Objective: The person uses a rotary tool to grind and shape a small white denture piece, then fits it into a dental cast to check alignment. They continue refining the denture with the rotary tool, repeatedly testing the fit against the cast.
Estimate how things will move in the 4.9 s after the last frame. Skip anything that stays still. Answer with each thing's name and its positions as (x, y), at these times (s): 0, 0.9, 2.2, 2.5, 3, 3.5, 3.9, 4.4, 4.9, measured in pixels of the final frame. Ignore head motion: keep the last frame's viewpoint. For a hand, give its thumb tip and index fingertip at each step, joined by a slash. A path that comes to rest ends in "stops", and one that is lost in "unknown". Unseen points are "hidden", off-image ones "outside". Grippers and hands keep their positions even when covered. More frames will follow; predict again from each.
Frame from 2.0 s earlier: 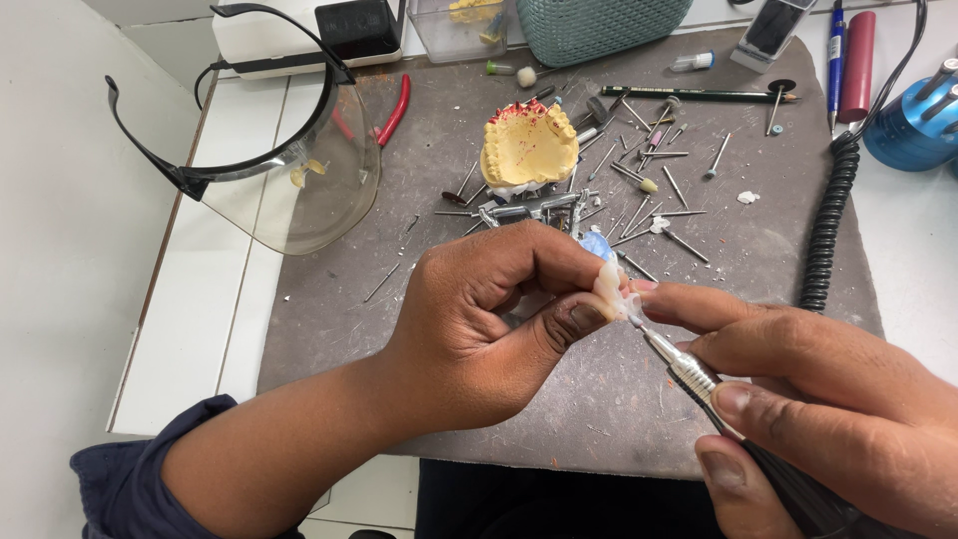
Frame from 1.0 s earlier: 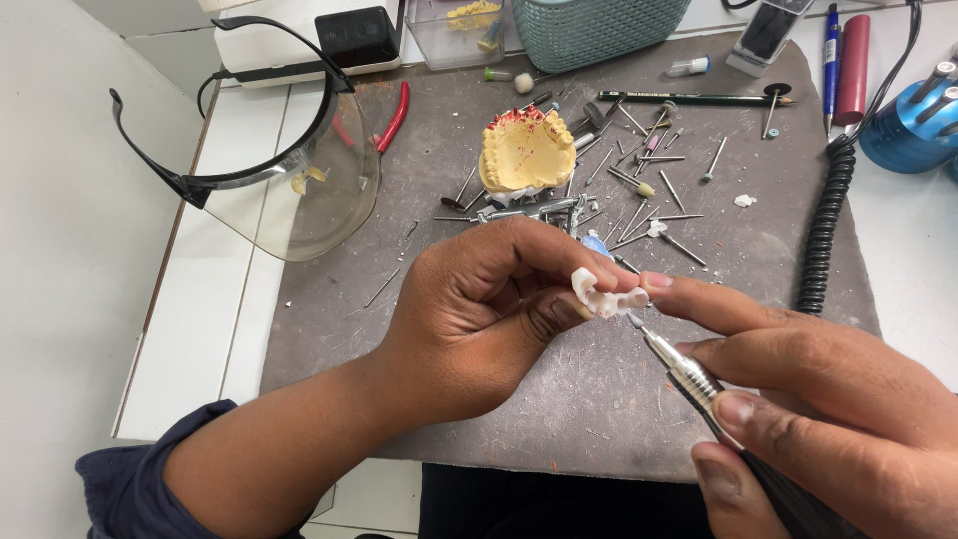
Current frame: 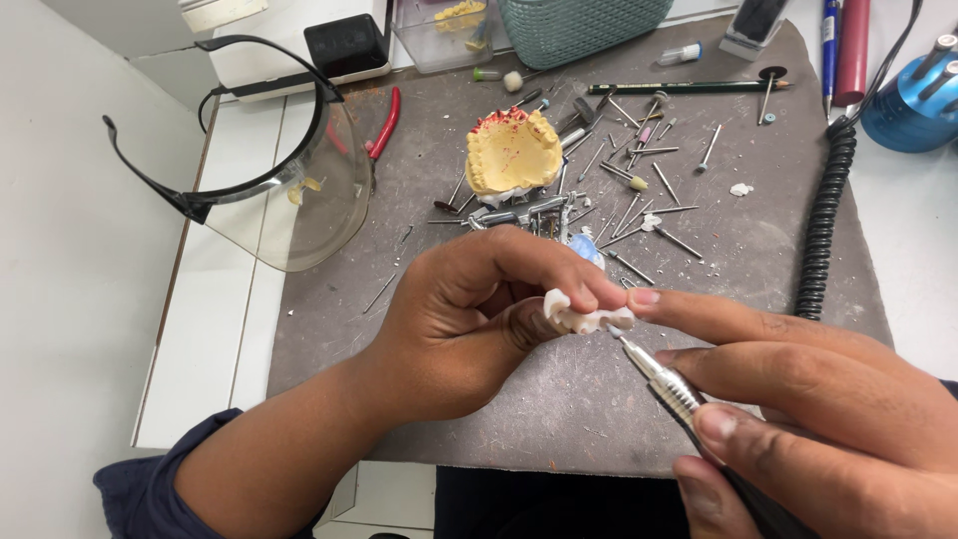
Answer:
small white denture piece: (584, 320) (590, 327) (577, 321) (595, 333) (612, 338) (565, 264) (567, 277) (567, 292) (566, 298)
black and silver rotary tool: (737, 479) (722, 483) (763, 482) (851, 352) (795, 412) (838, 234) (797, 342) (775, 389) (778, 405)
left hand: (573, 325)/(571, 309) (578, 330)/(573, 334) (561, 330)/(560, 309) (579, 351)/(569, 340) (595, 351)/(600, 306) (541, 264)/(562, 239) (545, 271)/(561, 262) (548, 294)/(567, 271) (552, 296)/(567, 281)
right hand: (654, 448)/(707, 403) (645, 431)/(700, 412) (688, 461)/(741, 398) (683, 317)/(693, 275) (659, 378)/(695, 330) (747, 224)/(752, 145) (698, 313)/(689, 249) (673, 348)/(667, 297) (688, 360)/(675, 305)

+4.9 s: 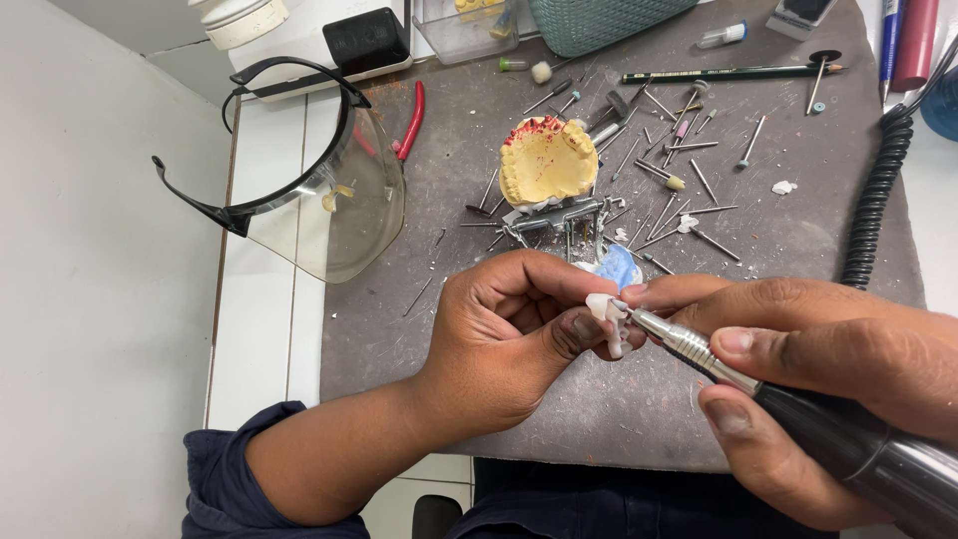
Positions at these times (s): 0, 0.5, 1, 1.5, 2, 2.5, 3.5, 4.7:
black and silver rotary tool: (816, 424) (799, 440) (780, 461) (787, 453) (784, 462) (784, 458) (820, 433) (835, 441)
right hand: (727, 373)/(716, 323) (708, 400)/(682, 352) (703, 386)/(671, 367) (706, 395)/(651, 341) (700, 395)/(647, 339) (710, 388)/(675, 372) (722, 374)/(702, 333) (729, 394)/(742, 344)

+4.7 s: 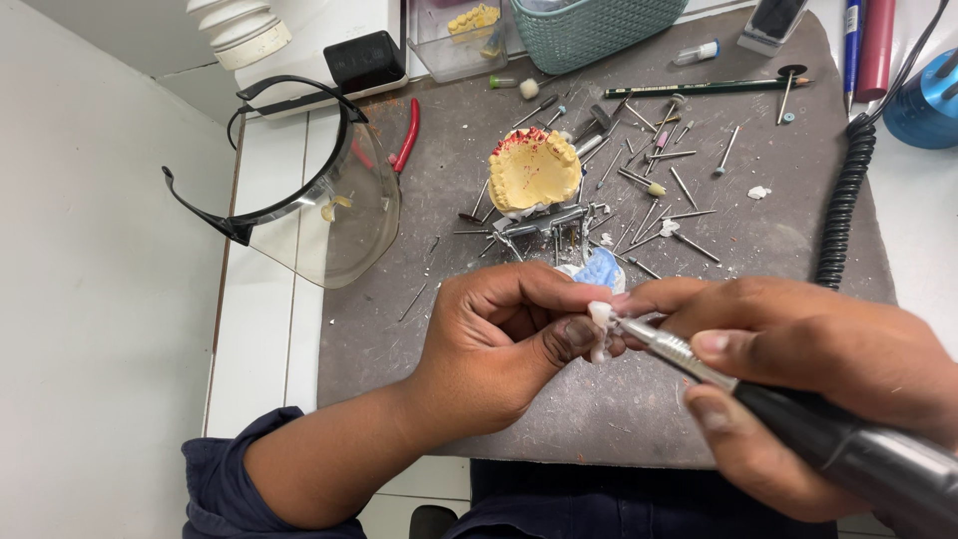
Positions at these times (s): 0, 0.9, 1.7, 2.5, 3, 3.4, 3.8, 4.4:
small white denture piece: (602, 326) (602, 328) (596, 332) (582, 322) (541, 272) (555, 272) (602, 278) (606, 299)
black and silver rotary tool: (801, 424) (795, 435) (810, 434) (880, 430) (880, 300) (886, 246) (853, 259) (845, 300)
left hand: (590, 329)/(604, 303) (589, 329)/(605, 303) (592, 334)/(613, 307) (569, 323)/(583, 292) (541, 287)/(544, 244) (551, 286)/(558, 238) (584, 288)/(607, 253) (591, 311)/(613, 283)
right hand: (704, 384)/(713, 335) (694, 385)/(697, 345) (703, 383)/(711, 336) (744, 392)/(750, 338) (732, 262)/(726, 239) (746, 206)/(736, 190) (758, 249)/(753, 231) (772, 308)/(763, 273)

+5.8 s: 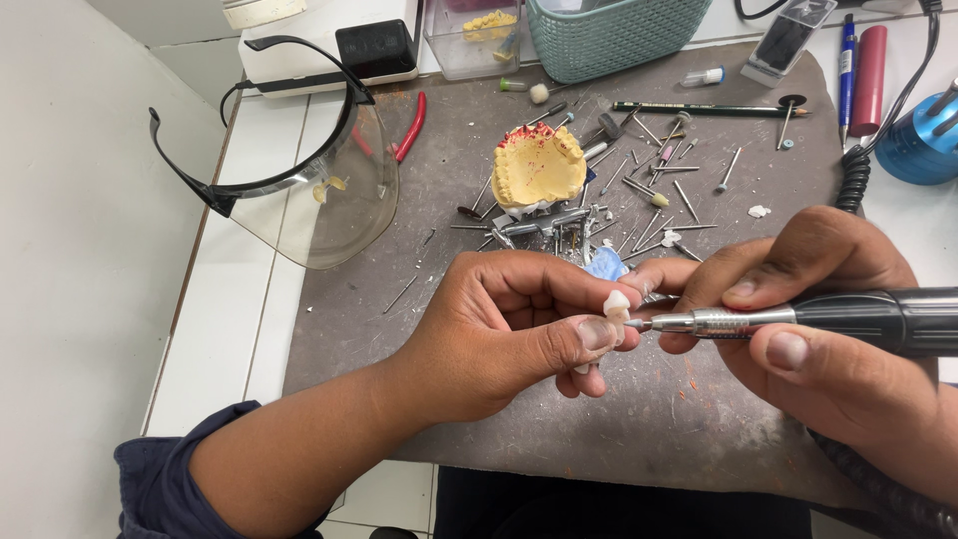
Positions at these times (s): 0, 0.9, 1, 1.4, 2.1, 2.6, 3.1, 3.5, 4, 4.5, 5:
small white denture piece: (614, 319) (619, 337) (619, 340) (619, 341) (616, 337) (612, 335) (624, 345) (629, 346) (612, 345) stops
black and silver rotary tool: (846, 317) (787, 472) (783, 475) (775, 485) (780, 488) (748, 491) (794, 466) (802, 466) (811, 465) (867, 463) (843, 464)
left hand: (595, 325)/(621, 307) (608, 342)/(620, 321) (609, 345)/(617, 321) (607, 349)/(619, 323) (602, 340)/(620, 320) (599, 338)/(624, 317) (609, 350)/(624, 328) (612, 352)/(627, 333) (601, 337)/(622, 320) stops
right hand: (776, 338)/(761, 298) (693, 414)/(701, 361) (687, 421)/(707, 370) (673, 421)/(703, 381) (689, 416)/(679, 375) (689, 433)/(725, 391) (675, 395)/(651, 343) (709, 390)/(683, 358) (751, 405)/(756, 365) (712, 387)/(683, 338) (743, 419)/(743, 372)

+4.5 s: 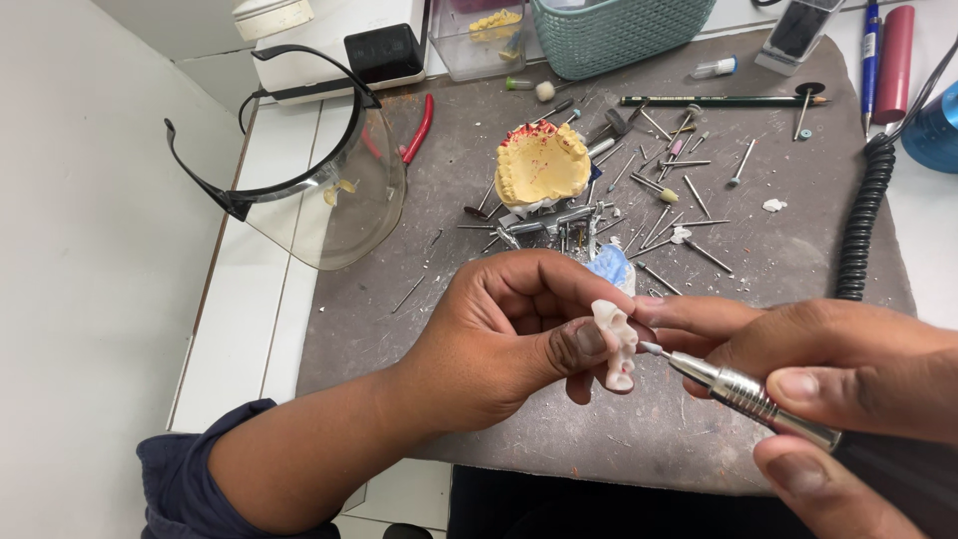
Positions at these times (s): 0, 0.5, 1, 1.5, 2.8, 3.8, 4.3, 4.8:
black and silver rotary tool: (883, 464) (862, 466) (845, 459) (848, 459) (869, 444) (835, 471) (856, 457) (843, 473)
right hand: (719, 385)/(687, 333) (756, 418)/(754, 369) (725, 415)/(721, 359) (718, 410)/(737, 358) (740, 406)/(763, 347) (715, 416)/(724, 376) (727, 403)/(742, 350) (702, 410)/(710, 353)

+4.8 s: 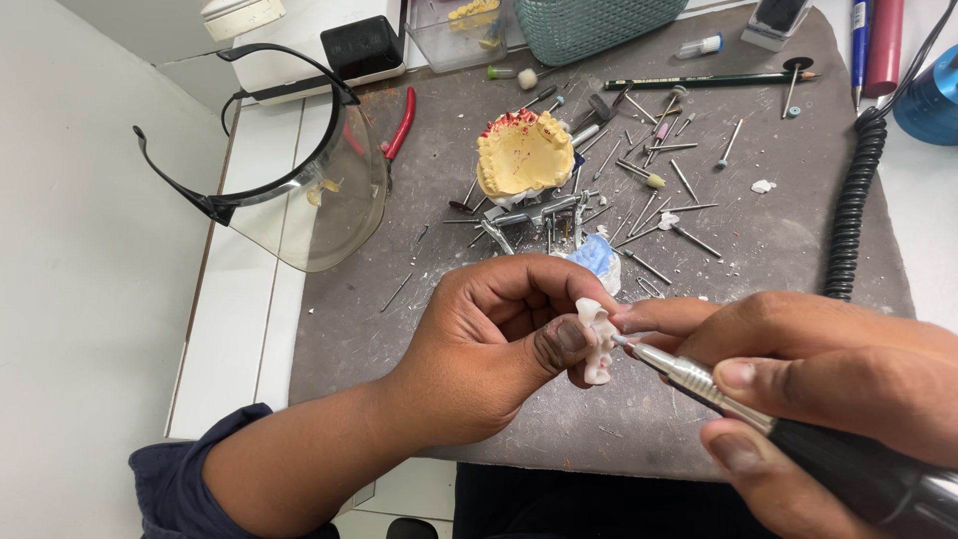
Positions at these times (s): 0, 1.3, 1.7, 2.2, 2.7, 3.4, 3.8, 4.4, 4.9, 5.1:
small white denture piece: (597, 340) (589, 334) (595, 337) (593, 330) (597, 335) (588, 324) (595, 333) (526, 288) (381, 334) (405, 354)
black and silver rotary tool: (828, 458) (819, 473) (815, 444) (865, 423) (814, 448) (871, 423) (807, 456) (875, 357) (744, 307) (745, 301)
left hand: (585, 329)/(608, 312) (574, 327)/(602, 313) (584, 328)/(603, 312) (578, 326)/(609, 307) (584, 326)/(607, 310) (569, 316)/(597, 296) (573, 326)/(594, 310) (512, 293)/(529, 261) (375, 325)/(398, 315) (377, 334)/(398, 330)
right hand: (687, 398)/(691, 340) (702, 404)/(710, 365) (701, 399)/(713, 351) (739, 397)/(746, 336) (697, 399)/(704, 344) (743, 394)/(735, 337) (700, 395)/(706, 345) (722, 285)/(664, 310) (728, 343)/(683, 260) (735, 335)/(694, 269)

